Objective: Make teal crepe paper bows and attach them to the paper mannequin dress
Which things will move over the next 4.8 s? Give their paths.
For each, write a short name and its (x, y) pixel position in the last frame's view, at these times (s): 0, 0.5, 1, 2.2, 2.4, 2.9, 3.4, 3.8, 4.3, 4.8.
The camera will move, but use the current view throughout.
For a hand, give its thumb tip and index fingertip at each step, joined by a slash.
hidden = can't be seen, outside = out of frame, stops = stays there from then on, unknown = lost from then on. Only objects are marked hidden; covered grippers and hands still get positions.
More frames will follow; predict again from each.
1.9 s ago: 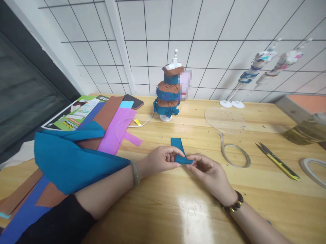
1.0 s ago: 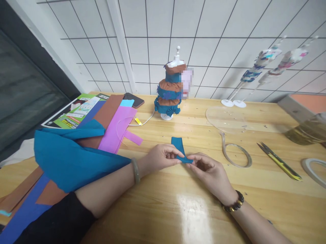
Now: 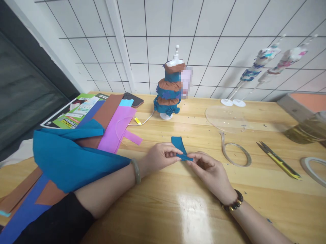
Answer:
small teal crepe paper strip: (180, 149) (180, 149) (181, 149) (182, 148) (182, 149) (179, 150) (181, 148) (180, 148) (181, 150) (187, 158)
right hand: (188, 162)/(187, 158) (189, 163)/(187, 158) (189, 161)/(187, 157) (187, 164)/(183, 161) (186, 165)/(183, 162) (184, 163)/(180, 162) (181, 161)/(181, 162) (185, 157)/(183, 158) (187, 158)/(184, 157) (192, 157)/(189, 153)

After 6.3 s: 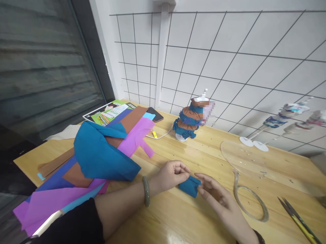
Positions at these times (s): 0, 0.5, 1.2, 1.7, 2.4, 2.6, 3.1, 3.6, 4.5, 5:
left hand: (191, 176)/(189, 174) (190, 176)/(190, 176) (189, 176)/(189, 175) (193, 181)/(195, 179) (192, 181)/(193, 177) (192, 180)/(193, 177) (192, 182)/(193, 178) (194, 183)/(194, 179) (191, 180)/(195, 178) (191, 182)/(196, 179)
right hand: (199, 189)/(194, 175) (197, 190)/(193, 182) (197, 189)/(194, 183) (198, 187)/(195, 178) (197, 186)/(193, 179) (197, 186)/(192, 180) (197, 185)/(192, 180) (197, 186)/(194, 183) (201, 184)/(197, 181) (204, 185)/(199, 183)

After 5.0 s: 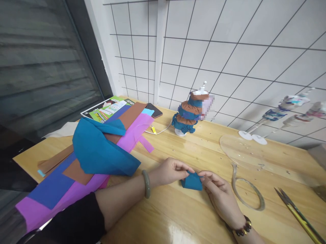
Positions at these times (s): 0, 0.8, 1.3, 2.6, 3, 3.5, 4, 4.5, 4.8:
right hand: (202, 178)/(198, 176) (200, 177)/(196, 178) (197, 178)/(196, 175) (195, 179)/(192, 173) (196, 179)/(192, 175) (196, 180)/(192, 176) (196, 179)/(192, 176) (198, 179)/(194, 174) (199, 178)/(196, 174)

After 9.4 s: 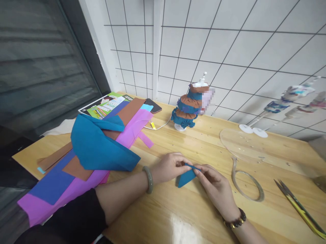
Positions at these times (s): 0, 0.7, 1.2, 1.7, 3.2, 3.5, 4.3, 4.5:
small teal crepe paper strip: (187, 176) (187, 176) (190, 178) (191, 179) (190, 178) (190, 178) (192, 182) (191, 182)

